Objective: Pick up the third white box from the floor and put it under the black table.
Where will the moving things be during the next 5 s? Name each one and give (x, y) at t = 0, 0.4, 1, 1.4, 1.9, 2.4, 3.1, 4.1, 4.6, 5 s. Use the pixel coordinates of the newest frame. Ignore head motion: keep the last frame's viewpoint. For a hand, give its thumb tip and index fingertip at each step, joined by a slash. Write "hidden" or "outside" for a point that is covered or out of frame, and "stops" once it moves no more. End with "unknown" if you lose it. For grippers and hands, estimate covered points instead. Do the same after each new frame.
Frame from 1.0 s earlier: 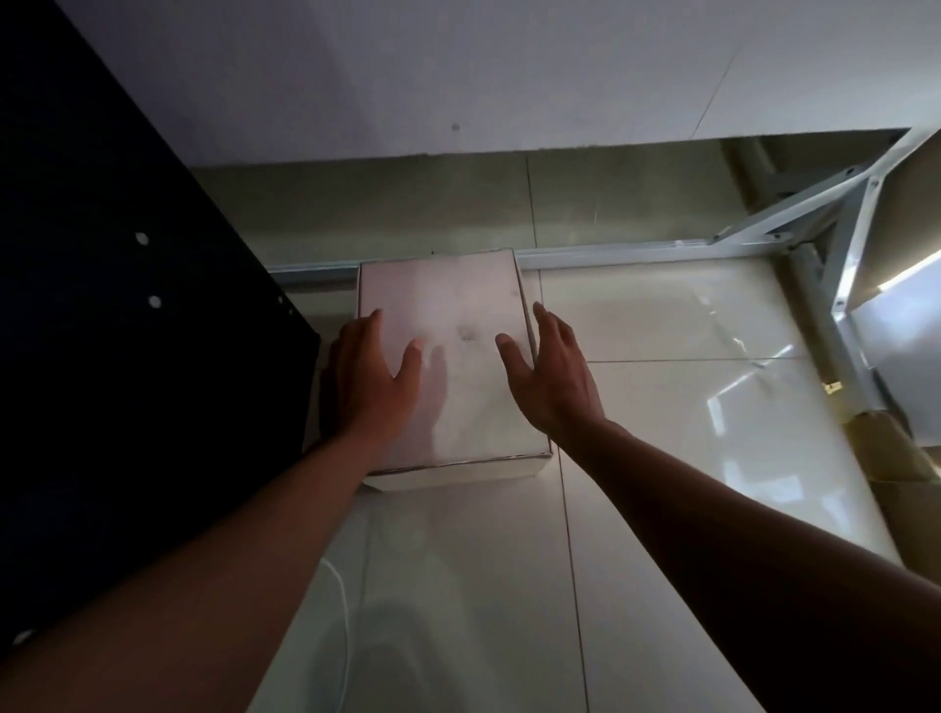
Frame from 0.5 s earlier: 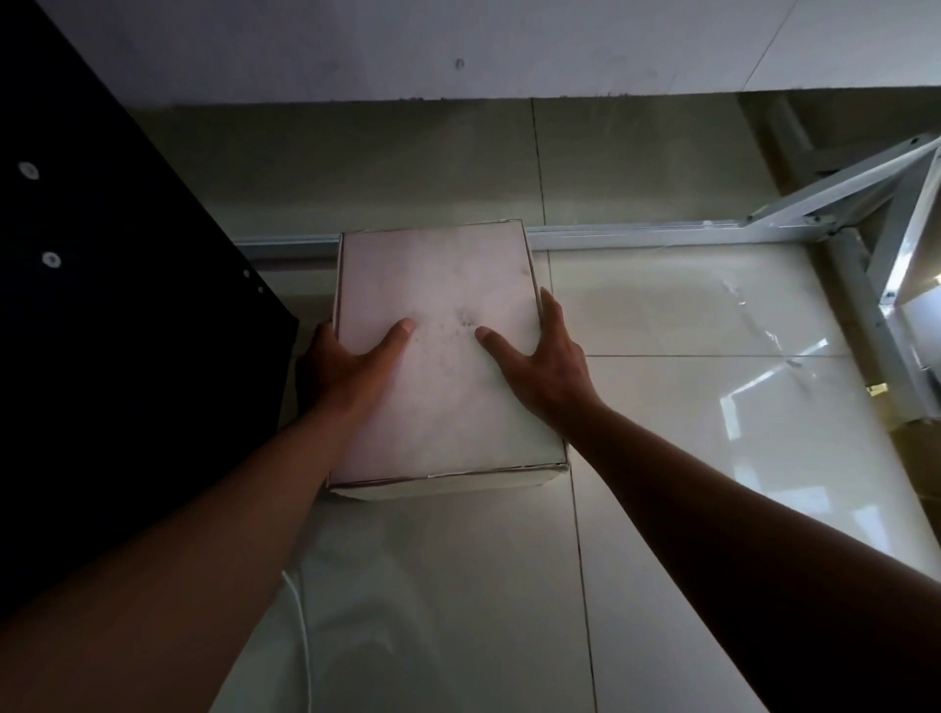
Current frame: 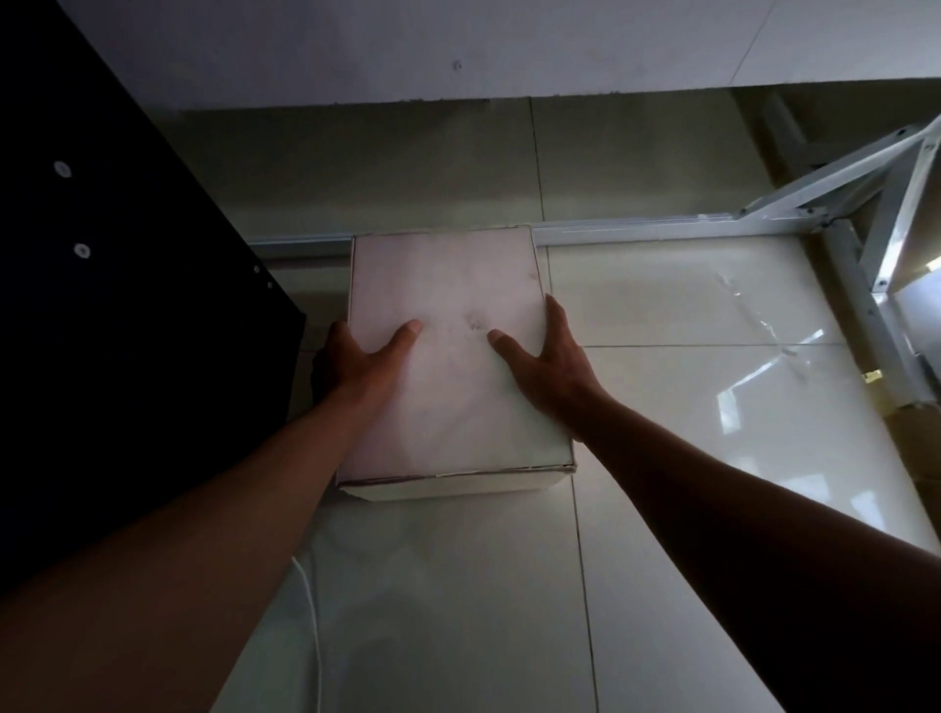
white cardboard box: (450, 356) (485, 273) hidden hidden hidden hidden hidden hidden hidden hidden
left hand: (419, 319)/(367, 329) (424, 203)/(345, 250) unknown
right hand: (495, 329)/(548, 293) (574, 237)/(657, 186) unknown

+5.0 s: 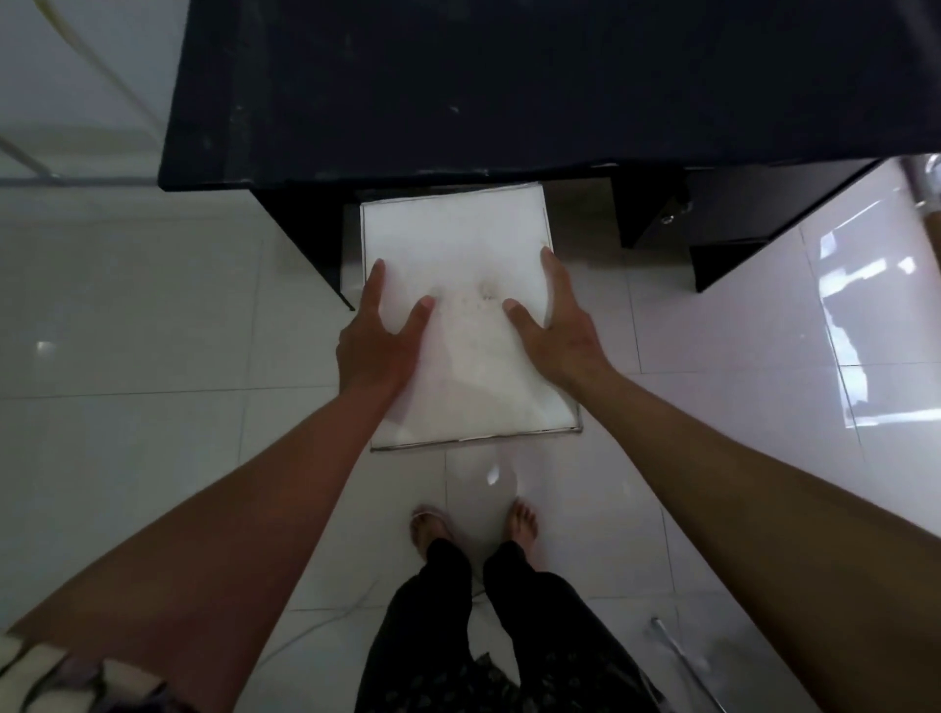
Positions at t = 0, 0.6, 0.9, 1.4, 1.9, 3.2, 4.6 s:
white cardboard box: (465, 312) (505, 337) (527, 338) (534, 339) (534, 344) (535, 298) (526, 254)
left hand: (426, 294)/(376, 261) (487, 324)/(458, 302) (513, 327)/(491, 307) (520, 330)/(501, 310) (524, 339)/(510, 319) (527, 333)/(526, 309) (517, 284)/(519, 262)
right hand: (510, 301)/(548, 249) (528, 334)/(551, 305) (548, 336)/(567, 314) (553, 336)/(571, 316) (552, 343)/(563, 325) (537, 333)/(543, 307) (529, 286)/(536, 261)

